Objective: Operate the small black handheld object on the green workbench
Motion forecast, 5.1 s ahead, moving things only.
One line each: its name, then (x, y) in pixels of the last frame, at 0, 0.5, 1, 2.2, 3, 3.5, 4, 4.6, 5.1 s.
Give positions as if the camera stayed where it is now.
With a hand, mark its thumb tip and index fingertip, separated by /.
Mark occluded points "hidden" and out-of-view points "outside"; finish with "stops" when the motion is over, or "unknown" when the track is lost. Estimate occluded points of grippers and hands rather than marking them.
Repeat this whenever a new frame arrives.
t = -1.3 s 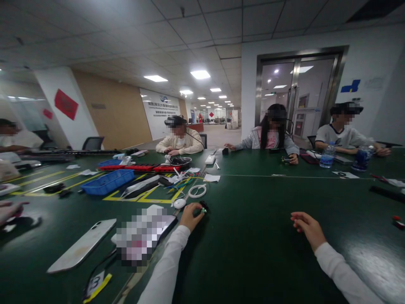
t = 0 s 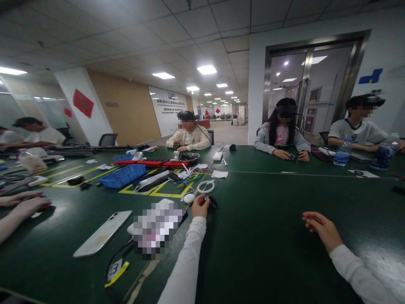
left hand: (209, 199)/(206, 195) (206, 200)/(205, 196) (200, 199)/(199, 195) (205, 202)/(203, 196) (206, 204)/(205, 197) (207, 201)/(205, 197) (208, 200)/(207, 195) (206, 195)/(205, 194) (212, 199)/(210, 194)

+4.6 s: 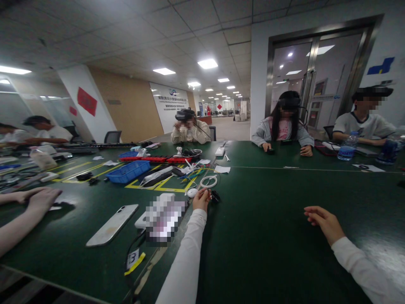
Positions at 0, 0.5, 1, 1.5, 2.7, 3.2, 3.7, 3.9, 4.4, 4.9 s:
small black handheld device: (214, 196) (213, 195) (213, 194) (213, 194) (221, 195) (240, 201) (251, 204) (263, 206) (275, 208) (275, 209)
left hand: (208, 190)/(207, 189) (214, 193)/(212, 188) (214, 192)/(212, 190) (215, 193)/(214, 192) (222, 195)/(224, 193) (240, 201)/(241, 198) (252, 204)/(253, 201) (265, 208)/(267, 206) (269, 209)/(271, 204) (267, 201)/(264, 195)

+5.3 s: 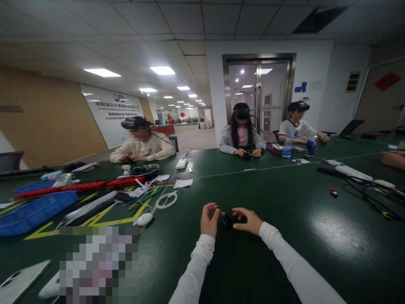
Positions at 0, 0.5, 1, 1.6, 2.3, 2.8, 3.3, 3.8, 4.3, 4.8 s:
small black handheld device: (230, 220) (196, 216) (180, 221) (179, 222) (186, 220) (237, 227) stops
left hand: (219, 210)/(216, 206) (196, 217)/(197, 210) (174, 219)/(171, 215) (177, 220)/(177, 216) (190, 220)/(191, 216) (233, 230)/(235, 221) (230, 226)/(230, 218) (233, 231)/(236, 222) (233, 231)/(235, 220) (233, 231)/(237, 223)
right hand: (235, 227)/(233, 210) (252, 212)/(249, 207) (252, 214)/(249, 209) (252, 215)/(249, 210) (250, 217)/(247, 211) (239, 240)/(235, 214) (240, 241)/(234, 218) stops

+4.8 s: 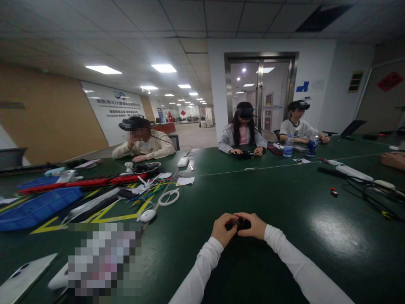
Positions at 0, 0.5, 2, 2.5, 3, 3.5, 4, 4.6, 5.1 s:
small black handheld device: (239, 224) (241, 224) (186, 216) (187, 216) (188, 215) (188, 215) (192, 215) (244, 221) (242, 222)
left hand: (235, 227)/(238, 220) (237, 225)/(242, 220) (177, 213)/(176, 206) (183, 213)/(180, 205) (185, 213)/(182, 206) (186, 213)/(186, 208) (193, 214)/(193, 209) (239, 226)/(243, 215) (224, 211)/(223, 203)
right hand: (240, 236)/(235, 214) (240, 235)/(235, 213) (247, 216)/(244, 209) (248, 216)/(244, 210) (247, 216)/(244, 210) (248, 216)/(244, 210) (247, 218)/(243, 210) (243, 236)/(237, 211) (244, 237)/(237, 212)

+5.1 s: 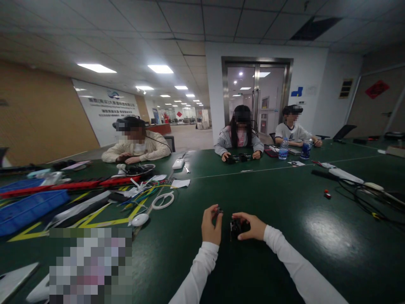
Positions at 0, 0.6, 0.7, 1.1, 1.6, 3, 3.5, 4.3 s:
small black handheld device: (238, 226) (192, 224) (185, 224) (158, 222) (158, 226) (210, 224) (235, 229) (233, 231)
left hand: (220, 215)/(219, 206) (216, 221)/(222, 210) (197, 217)/(201, 207) (153, 220)/(153, 212) (152, 222)/(150, 216) (213, 223)/(215, 215) (231, 232)/(235, 221) (221, 221)/(220, 210)
right hand: (240, 241)/(233, 215) (246, 220)/(242, 207) (250, 215)/(247, 205) (254, 210)/(252, 204) (251, 216)/(249, 210) (244, 229)/(240, 213) (236, 244)/(231, 215) (237, 244)/(231, 215)

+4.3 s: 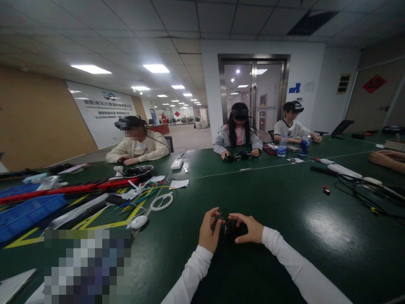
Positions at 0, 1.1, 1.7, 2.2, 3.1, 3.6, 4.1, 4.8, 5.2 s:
small black handheld device: (232, 231) (165, 224) (162, 225) (163, 225) (164, 226) (164, 226) (165, 227) (165, 226) (170, 223)
left hand: (220, 221)/(219, 210) (160, 221)/(155, 212) (164, 222)/(160, 212) (166, 222)/(162, 212) (167, 225)/(168, 212) (166, 225)/(168, 213) (166, 226)/(169, 218) (166, 227)/(168, 217) (170, 226)/(171, 216)
right hand: (237, 244)/(230, 215) (237, 233)/(232, 216) (237, 232)/(233, 216) (238, 232)/(233, 216) (238, 232)/(233, 218) (238, 232)/(233, 220) (238, 233)/(233, 222) (238, 233)/(233, 223) (237, 227)/(232, 221)

